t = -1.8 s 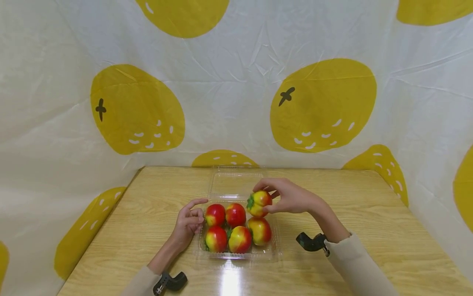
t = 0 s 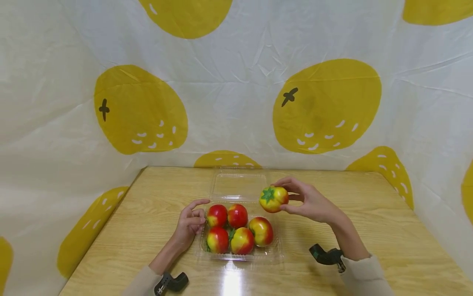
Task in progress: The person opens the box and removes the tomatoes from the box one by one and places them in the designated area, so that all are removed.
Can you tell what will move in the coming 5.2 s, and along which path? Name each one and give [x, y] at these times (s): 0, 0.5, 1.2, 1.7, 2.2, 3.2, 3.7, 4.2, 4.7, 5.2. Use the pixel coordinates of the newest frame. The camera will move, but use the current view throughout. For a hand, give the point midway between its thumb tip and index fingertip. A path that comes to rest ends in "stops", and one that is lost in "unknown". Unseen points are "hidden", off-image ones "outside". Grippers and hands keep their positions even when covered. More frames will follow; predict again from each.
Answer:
red and yellow tomato: [274, 199] [280, 190] [290, 185] [291, 183] [293, 184] [299, 183] [302, 184] [303, 187] [304, 191] [304, 191]
right hand: [282, 198] [291, 190] [300, 185] [301, 184] [302, 183] [307, 182] [310, 182] [312, 185] [311, 188] [311, 189]

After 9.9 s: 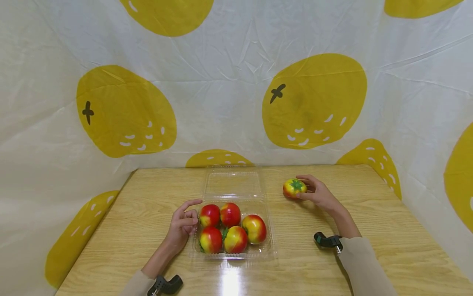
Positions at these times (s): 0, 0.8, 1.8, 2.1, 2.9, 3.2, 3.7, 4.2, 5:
right hand: [302, 186] [305, 183] [295, 179] [289, 182] [269, 196] [260, 205] [252, 219] [251, 224] [256, 233]

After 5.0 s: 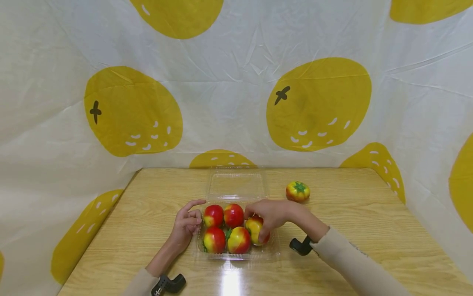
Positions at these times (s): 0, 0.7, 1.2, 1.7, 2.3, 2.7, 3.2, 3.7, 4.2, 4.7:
red and yellow tomato: [257, 230] [257, 230] [257, 226] [259, 222] [262, 220] [266, 216] [270, 210] [273, 203] [282, 198] [293, 191]
right hand: [260, 234] [260, 235] [260, 231] [260, 227] [263, 225] [267, 220] [271, 212] [274, 205] [283, 199] [296, 192]

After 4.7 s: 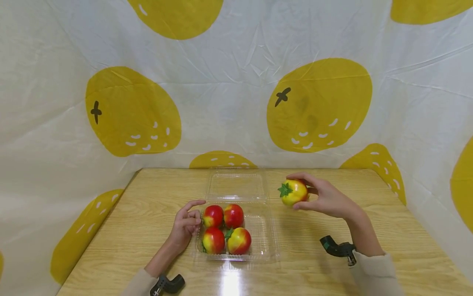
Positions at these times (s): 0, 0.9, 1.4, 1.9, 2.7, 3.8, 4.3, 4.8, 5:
red and yellow tomato: [293, 192] [304, 185] [309, 182] [314, 180] [319, 178] [324, 183] [323, 186] [322, 189] [321, 190]
right hand: [296, 193] [308, 185] [313, 181] [317, 179] [323, 178] [328, 182] [328, 184] stops

